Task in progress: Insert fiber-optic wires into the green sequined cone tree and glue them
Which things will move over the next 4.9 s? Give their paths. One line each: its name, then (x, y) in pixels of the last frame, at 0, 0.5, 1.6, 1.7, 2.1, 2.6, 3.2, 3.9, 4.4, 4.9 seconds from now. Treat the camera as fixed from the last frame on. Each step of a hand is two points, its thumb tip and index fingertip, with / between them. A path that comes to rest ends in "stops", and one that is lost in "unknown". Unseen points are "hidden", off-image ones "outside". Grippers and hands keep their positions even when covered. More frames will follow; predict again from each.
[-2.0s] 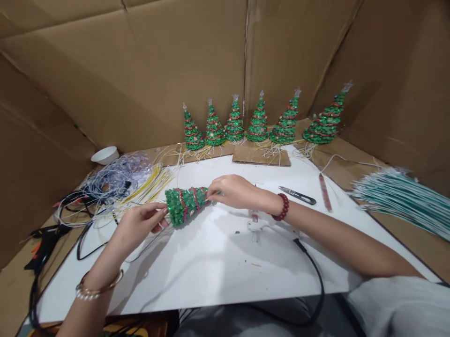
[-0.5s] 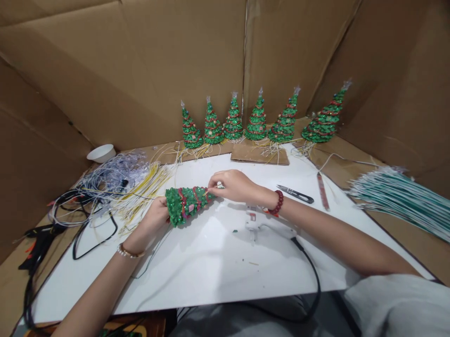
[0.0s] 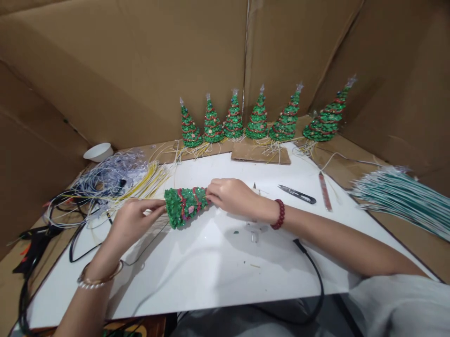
yellow-sleeved fiber-optic wire: (204, 198) (206, 194) (211, 191) (210, 193) (213, 191) (213, 192) (209, 194) (205, 197) hidden hidden
left hand: (168, 208)/(169, 211) (183, 217)/(181, 219) unknown
right hand: (209, 196)/(211, 199) (213, 191)/(207, 191) (217, 187)/(220, 189) (214, 191)/(217, 193) (220, 191)/(222, 191) (221, 190)/(221, 192) (215, 194)/(215, 194) (209, 195)/(209, 199) (210, 195)/(210, 201) (206, 195)/(212, 199)

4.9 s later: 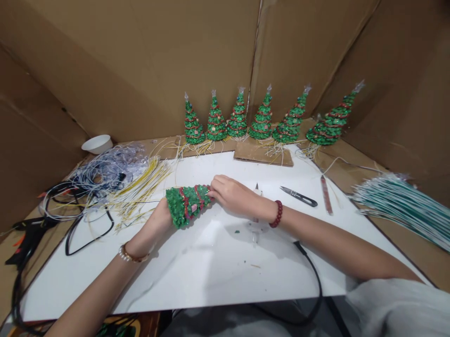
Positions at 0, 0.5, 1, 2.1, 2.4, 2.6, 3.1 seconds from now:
white hot glue gun: (264, 230) (264, 230) (264, 230) (234, 230) stops
right hand: (208, 193)/(214, 197) (208, 189)/(212, 196) (212, 193)/(220, 191) (249, 221)/(242, 226) (249, 221)/(244, 227) (249, 220)/(246, 227) (249, 220)/(247, 228)

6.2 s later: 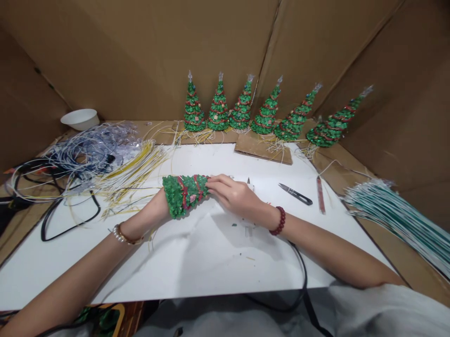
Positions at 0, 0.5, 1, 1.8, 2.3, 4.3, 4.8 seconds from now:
green sequined cone tree: (185, 194) (185, 194) (182, 196) (183, 198) (184, 198) (188, 199) (185, 205)
right hand: (213, 191)/(204, 188) (211, 192)/(204, 193) (205, 198)/(200, 197) (205, 199)/(201, 200) (205, 201)/(199, 202) (214, 187)/(203, 173) (215, 200)/(220, 197)

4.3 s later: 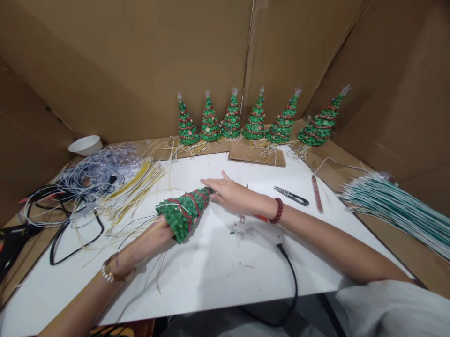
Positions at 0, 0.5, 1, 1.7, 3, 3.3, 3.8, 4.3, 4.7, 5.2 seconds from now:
green sequined cone tree: (183, 212) (181, 218) (181, 227) (181, 217) (186, 223) stops
yellow-sleeved fiber-optic wire: hidden hidden hidden (140, 176) (153, 173) (159, 167) (111, 146) (199, 201) (208, 200) (210, 202)
left hand: (188, 220)/(192, 208) (141, 262)/(136, 265) unknown
right hand: (209, 197)/(198, 185) (212, 210)/(216, 207) (216, 206)/(216, 210) (218, 208)/(217, 210) (224, 186)/(231, 191) (223, 187)/(230, 193) (225, 186)/(232, 191) (218, 211)/(207, 188) (226, 213)/(215, 210) (221, 205)/(221, 208)

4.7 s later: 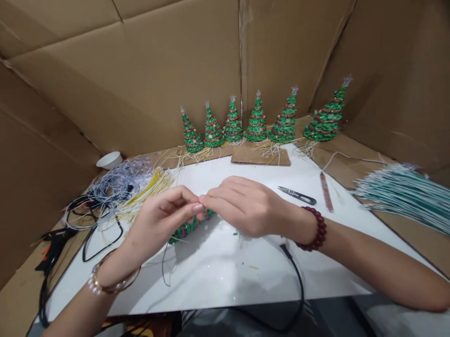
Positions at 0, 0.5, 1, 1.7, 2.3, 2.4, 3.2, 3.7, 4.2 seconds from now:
green sequined cone tree: (186, 227) (186, 227) (186, 227) (186, 227) (184, 217) stops
yellow-sleeved fiber-optic wire: (200, 199) (204, 202) (198, 214) (204, 202) (196, 216) (196, 215) (191, 216) (194, 217) (196, 215)
left hand: (201, 205)/(200, 215) (201, 206)/(200, 212) (191, 219)/(192, 227) (162, 205)/(161, 219) (177, 221)/(183, 215) (179, 221)/(184, 214) (184, 224)/(187, 225) stops
right hand: (212, 210)/(207, 209) (212, 204)/(216, 208) (211, 213)/(210, 213) (209, 200)/(213, 203) (203, 213)/(204, 216) (203, 213)/(204, 216) (199, 216)/(194, 214) (203, 217)/(205, 220) (207, 214)/(209, 218)

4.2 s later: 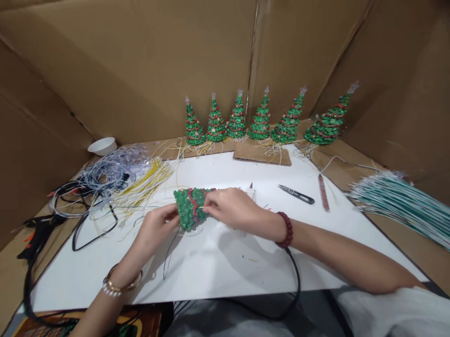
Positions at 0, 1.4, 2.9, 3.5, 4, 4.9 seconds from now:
green sequined cone tree: (193, 207) (193, 206) (194, 198) stops
white hot glue gun: (255, 201) (255, 201) (252, 208) (248, 202) (241, 220) (239, 220)
yellow-sleeved fiber-optic wire: (199, 207) (201, 203) (202, 190) stops
left hand: (184, 215)/(188, 219) (199, 213)/(194, 223) (197, 208)/(199, 205) (197, 206)/(193, 211) (197, 206)/(198, 204) (197, 207)/(198, 205)
right hand: (210, 207)/(212, 210) (206, 204)/(207, 209) (241, 209)/(251, 203) (248, 216)/(245, 203) (242, 218)/(233, 217) (239, 215)/(236, 219)

